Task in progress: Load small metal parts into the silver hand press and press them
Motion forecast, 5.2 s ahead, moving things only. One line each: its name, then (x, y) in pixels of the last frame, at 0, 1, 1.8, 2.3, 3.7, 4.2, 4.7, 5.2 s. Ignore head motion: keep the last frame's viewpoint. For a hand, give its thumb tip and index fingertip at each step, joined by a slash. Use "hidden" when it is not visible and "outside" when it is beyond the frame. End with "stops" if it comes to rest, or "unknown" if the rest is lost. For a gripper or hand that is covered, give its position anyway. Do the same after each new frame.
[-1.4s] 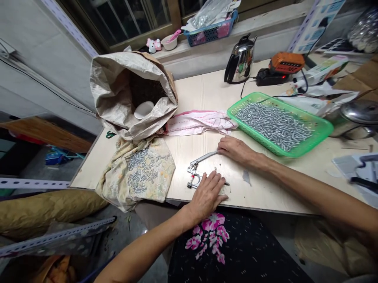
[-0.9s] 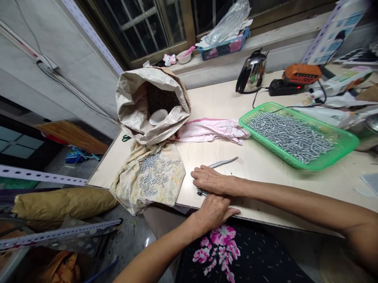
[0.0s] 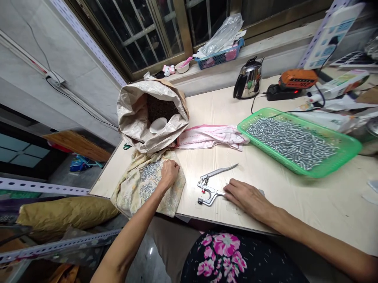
silver hand press: (211, 188) (213, 191) (213, 190) (214, 190) (221, 186) (219, 187) (212, 192) (211, 193)
left hand: (177, 166)/(177, 168) (204, 195)/(202, 198) (205, 196)/(201, 202) (205, 197)/(202, 202) (230, 193)/(230, 186) (231, 188)/(226, 190) (242, 215)/(241, 197) (245, 225)/(236, 212)
right hand: (227, 194)/(228, 196) (231, 197)/(229, 202) (230, 196)/(229, 200) (228, 205)/(223, 178) (234, 194)/(234, 187) (230, 185)/(234, 190) (233, 170)/(233, 171) unknown

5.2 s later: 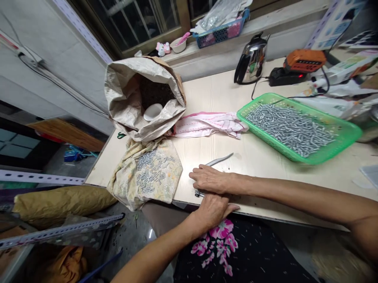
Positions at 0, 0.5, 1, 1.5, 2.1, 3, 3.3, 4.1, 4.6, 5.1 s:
left hand: (238, 209)/(230, 197) (185, 168)/(190, 162) (170, 159)/(170, 162) (167, 157)/(169, 158) (200, 188)/(197, 190) (203, 190)/(198, 192) (203, 191)/(198, 192) (215, 189)/(216, 171) (222, 185)/(227, 174) (223, 181)/(220, 185)

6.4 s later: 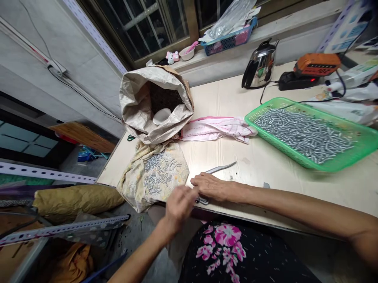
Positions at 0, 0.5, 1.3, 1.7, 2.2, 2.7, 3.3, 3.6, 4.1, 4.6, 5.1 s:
silver hand press: (206, 186) (207, 185) (209, 186) (209, 186) (210, 187) (210, 186) (217, 183) (216, 183) (207, 188) (204, 190) (201, 187)
left hand: (195, 197)/(200, 192) (176, 163)/(181, 166) (201, 191)/(198, 194) (202, 192)/(197, 197) (201, 192)/(196, 197) (199, 192)/(195, 198) (223, 191)/(228, 179) (226, 188)/(223, 189) (230, 209)/(232, 193) (235, 217)/(232, 194) (221, 207)/(225, 197)
right hand: (199, 193)/(200, 196) (285, 130)/(272, 126) (220, 192)/(222, 195) (222, 192)/(222, 196) (223, 197)/(219, 166) (227, 192)/(217, 171) (229, 194)/(229, 182) (228, 186)/(231, 189) (229, 184)/(226, 172) (203, 185)/(201, 183) (195, 173)/(195, 175)

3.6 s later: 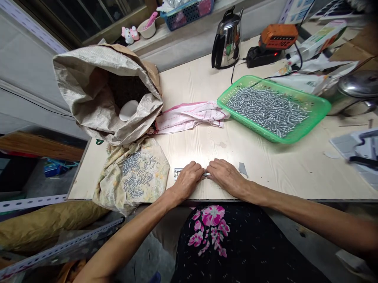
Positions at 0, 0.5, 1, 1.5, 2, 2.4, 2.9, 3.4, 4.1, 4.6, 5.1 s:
silver hand press: (196, 174) (187, 181) (185, 184) (182, 182) (183, 184) (185, 182) (186, 181) (187, 180) (187, 179) (190, 177) (193, 176)
small metal pin: hidden hidden hidden hidden hidden (167, 181) (178, 188) (179, 188) (180, 190) hidden hidden
left hand: (206, 177)/(203, 178) (211, 196)/(211, 180) (217, 203)/(212, 182) (203, 197)/(206, 185) (157, 166)/(158, 168) (168, 182)/(168, 182) (179, 187)/(178, 189) (184, 191)/(178, 193) (184, 191)/(178, 193) (193, 185)/(190, 175) (201, 181)/(201, 175)
right hand: (208, 174)/(211, 176) (208, 173)/(204, 161) (183, 179)/(181, 178) (172, 169)/(173, 171) (207, 177)/(206, 177) (199, 183)/(200, 187) (204, 183)/(203, 190) (200, 181)/(203, 185) (203, 183)/(197, 159) (202, 181)/(202, 169) (207, 178)/(206, 178)

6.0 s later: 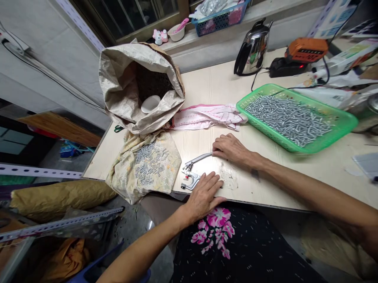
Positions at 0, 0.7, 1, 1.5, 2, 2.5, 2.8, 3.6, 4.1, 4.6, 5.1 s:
silver hand press: (195, 175) (194, 168) (197, 169) (197, 168) (199, 168) (199, 169) (199, 170) (200, 168) (207, 165) (206, 163) (197, 171)
small metal pin: hidden hidden hidden hidden (185, 169) (190, 175) (190, 177) hidden hidden hidden hidden
left hand: (226, 201)/(225, 183) (229, 197)/(225, 177) (180, 170)/(183, 167) (161, 160)/(164, 161) (184, 171)/(185, 170) (190, 175)/(189, 178) (191, 176)/(189, 180) (198, 175)/(196, 169) (212, 172)/(215, 161) (212, 169)/(213, 160) (224, 192)/(223, 175)
right hand: (213, 151)/(215, 152) (184, 170)/(184, 171) (245, 116)/(243, 114) (214, 172)/(213, 171) (212, 172)/(212, 177) (212, 172)/(212, 179) (209, 176)/(210, 172) (212, 173)/(206, 156) (218, 172)/(219, 165) (216, 169)/(216, 160) (214, 148)/(216, 149)

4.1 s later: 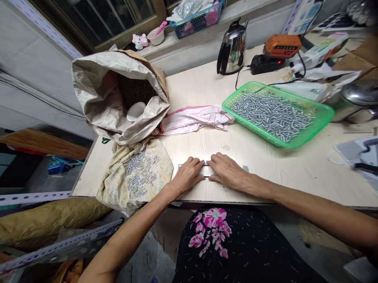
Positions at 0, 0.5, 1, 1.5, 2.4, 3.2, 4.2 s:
silver hand press: (199, 170) (198, 168) (189, 178) stops
left hand: (205, 177)/(207, 165) (204, 173)/(204, 164) (218, 197)/(215, 179) (221, 200)/(212, 190) (156, 164)/(156, 165) (157, 162)/(160, 166) (184, 186)/(182, 189)
right hand: (210, 176)/(210, 169) (208, 173)/(207, 164) (204, 151)/(207, 153) (182, 186)/(185, 186) (215, 165)/(211, 164) (203, 179)/(204, 182) (206, 180)/(204, 186)

